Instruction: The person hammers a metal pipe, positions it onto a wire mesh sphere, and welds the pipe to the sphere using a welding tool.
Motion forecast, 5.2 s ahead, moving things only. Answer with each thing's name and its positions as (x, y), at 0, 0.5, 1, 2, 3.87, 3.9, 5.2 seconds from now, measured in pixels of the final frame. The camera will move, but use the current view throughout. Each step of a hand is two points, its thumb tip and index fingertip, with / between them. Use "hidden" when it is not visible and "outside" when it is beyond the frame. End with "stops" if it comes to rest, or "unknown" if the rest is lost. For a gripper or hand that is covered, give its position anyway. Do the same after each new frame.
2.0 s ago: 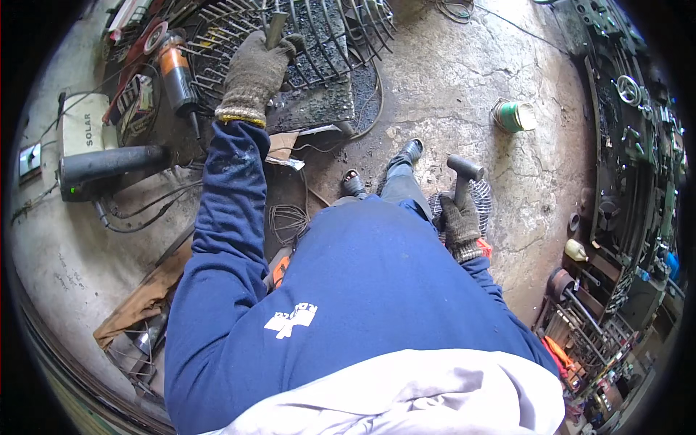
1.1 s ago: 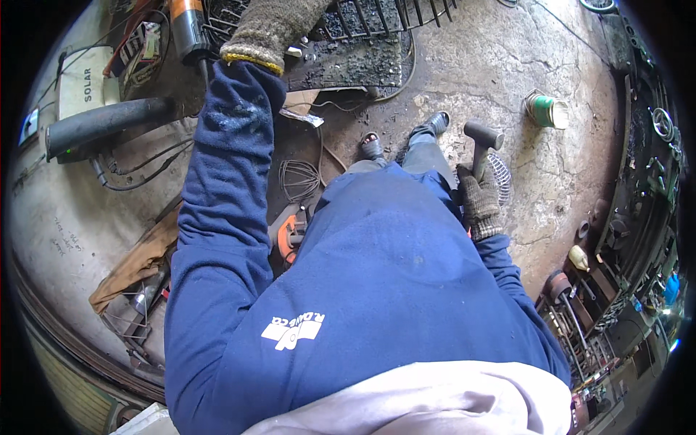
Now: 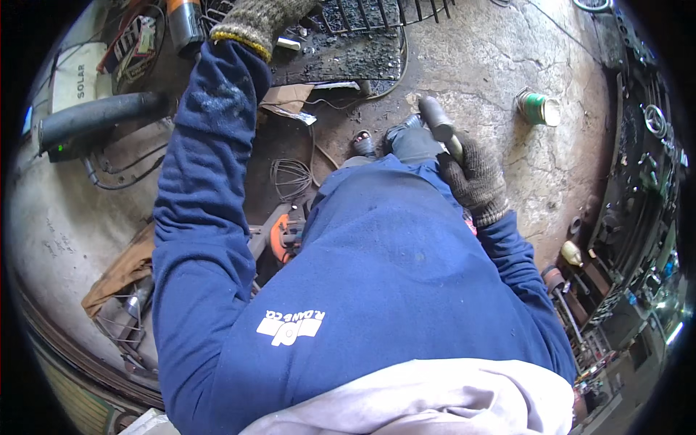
steel hammer: (451, 141) (407, 65) (398, 58) (390, 53) (472, 92) (473, 92) (505, 119)
short metal pipe: hidden hidden hidden hidden (316, 21) (325, 18) (313, 78)
wire mesh sphere: (364, 11) outside outside outside outside outside (348, 15)
left hand: outside outside outside outside (338, 28)/(309, 17) (349, 29)/(315, 17) (343, 64)/(291, 82)
right hand: (442, 156)/(449, 134) (429, 76)/(427, 55) (422, 71)/(434, 51) (409, 69)/(430, 51) (473, 113)/(475, 105) (474, 113)/(476, 106) (505, 122)/(512, 137)

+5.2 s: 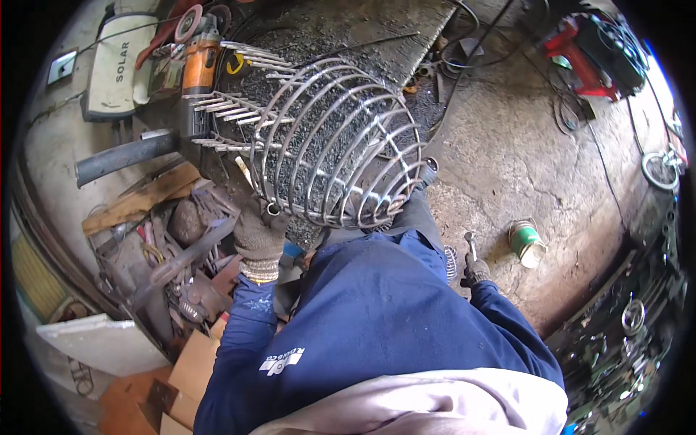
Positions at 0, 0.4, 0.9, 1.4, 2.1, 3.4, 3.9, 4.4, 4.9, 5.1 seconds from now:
steel hammer: (472, 248) (480, 224) (479, 221) (462, 226) (405, 274) (412, 264) hidden hidden hidden (401, 267)
short metal pipe: (270, 207) (266, 222) (270, 225) (272, 206) hidden (254, 155) (321, 258) (342, 264) (339, 270) (294, 276)
wire mesh sphere: (335, 141) (327, 162) (329, 161) (344, 147) (310, 182) (309, 190) (302, 179) (305, 172) (304, 175) (281, 214)
left hand: (291, 210)/(260, 193) (281, 210)/(266, 201) (288, 215)/(267, 204) (278, 207)/(272, 191) (286, 160)/(285, 134) (294, 193)/(275, 154) (332, 304)/(348, 307) (355, 308)/(364, 308) (347, 316)/(354, 313) (321, 299)/(323, 286)
right hand: (468, 252)/(468, 266) (476, 231)/(477, 247) (473, 228)/(475, 239) (450, 233)/(450, 243) (387, 278)/(396, 281) (397, 269)/(402, 274) (389, 262)/(401, 262) (385, 266)/(399, 266) (388, 269)/(399, 266) (382, 274)/(397, 270)

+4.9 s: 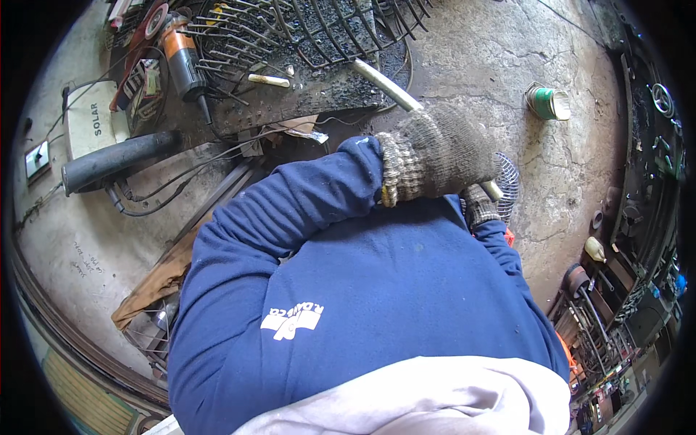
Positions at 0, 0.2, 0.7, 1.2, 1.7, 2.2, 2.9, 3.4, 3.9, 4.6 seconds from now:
steel hammer: hidden (473, 149) (407, 110) (386, 97) (391, 74) (392, 75) (416, 120) (463, 154) (458, 168) hidden
short metal pipe: (424, 117) (381, 127) hidden hidden hidden hidden hidden (297, 64) (331, 46) (420, 99)
wire mesh sphere: (326, 24) (326, 25) (349, 28) (355, 18) (358, 20) (358, 21) (355, 24) (299, 42) (278, 32) (301, 38)
left hand: (471, 170)/(476, 163) (432, 129)/(423, 110) outside/(295, 17) outside/(302, 16) (323, 0)/(303, 18) outside/(305, 17) outside/(292, 17) (324, 70)/(298, 60) (345, 59)/(320, 51) (475, 144)/(477, 135)
right hand: (462, 167)/(469, 162) (462, 167)/(471, 159) (423, 131)/(422, 105) (405, 109)/(409, 89) (406, 99)/(424, 81) (406, 96)/(422, 76) (421, 140)/(425, 119) (448, 169)/(454, 172) (439, 184)/(442, 188) (452, 185)/(456, 158)

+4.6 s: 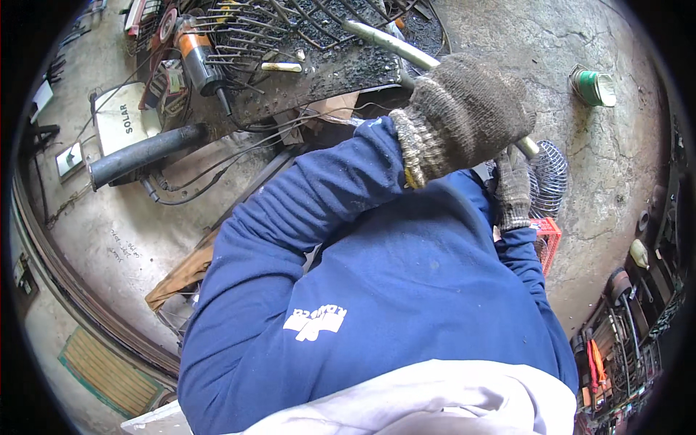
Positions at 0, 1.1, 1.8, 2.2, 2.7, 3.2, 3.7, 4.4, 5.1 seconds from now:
steel hammer: hidden (588, 117) (586, 147) (588, 147) (598, 160) (585, 163) (586, 151) (601, 160) (573, 132)
short metal pipe: (446, 74) (456, 46) (456, 46) (456, 47) (455, 46) (467, 83) (460, 43) (448, 61) (269, 16)
wire mesh sphere: (304, 20) outside outside outside outside (324, 2) (325, 3) (324, 2) (337, 3)
left hand: (511, 124)/(514, 114) (512, 57)/(504, 48) unknown
right hand: (494, 173)/(499, 144) (578, 138)/(549, 119) (562, 153)/(548, 145) (556, 153)/(545, 144) (563, 159)/(555, 150) (558, 165)/(551, 155) (558, 159)/(550, 146) (576, 163)/(564, 149) (541, 145)/(535, 142)

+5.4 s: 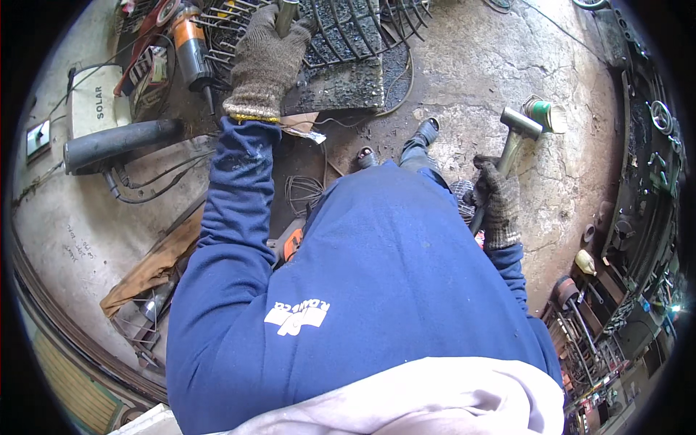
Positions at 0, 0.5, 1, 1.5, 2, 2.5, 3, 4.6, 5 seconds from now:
steel hammer: (510, 152) (500, 141) (491, 134) outside outside outside outside hidden hidden
short metal pipe: (284, 22) (290, 20) (304, 18) (301, 31) (279, 68) (277, 61) (285, 55) hidden hidden
wire mesh sphere: (339, 26) (345, 11) (348, 10) outside (336, 16) (343, 13) (348, 7) (355, 37) (358, 39)
welding electrode holder with rod: hidden hidden hidden hidden hidden hidden hidden (461, 181) (443, 170)
left hand: (310, 25)/(284, 13) (312, 25)/(285, 12) (318, 23)/(289, 10) (310, 32)/(291, 19) (292, 69)/(264, 47) (295, 59)/(266, 49) (301, 53)/(274, 47) (302, 21)/(272, 1) (309, 20)/(289, 6)
right hand: (482, 162)/(478, 160) (474, 155)/(471, 154) (469, 148)/(470, 148) outside outside unknown

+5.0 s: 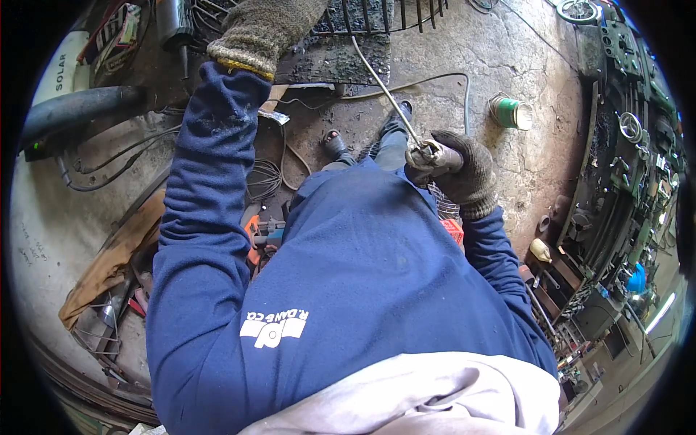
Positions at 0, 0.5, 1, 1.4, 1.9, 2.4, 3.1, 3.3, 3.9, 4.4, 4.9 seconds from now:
wire mesh sphere: (370, 13) (372, 17) (383, 15) (400, 16) (379, 16) (374, 15) (384, 17) (384, 17) (374, 14) (374, 13) hidden
welding electrode holder with rod: (433, 158) (431, 156) (429, 154) (427, 152) (430, 173) (428, 159) (425, 151) (426, 149) (426, 169) (424, 153) (423, 149)
right hand: (425, 166)/(435, 135) (430, 158)/(439, 130) (430, 160)/(439, 128) (432, 156)/(441, 128) (434, 162)/(437, 134) (432, 160)/(439, 129) (428, 157)/(439, 127) (428, 156)/(437, 128) (430, 166)/(435, 131) (428, 158)/(435, 124) (431, 149)/(438, 120)

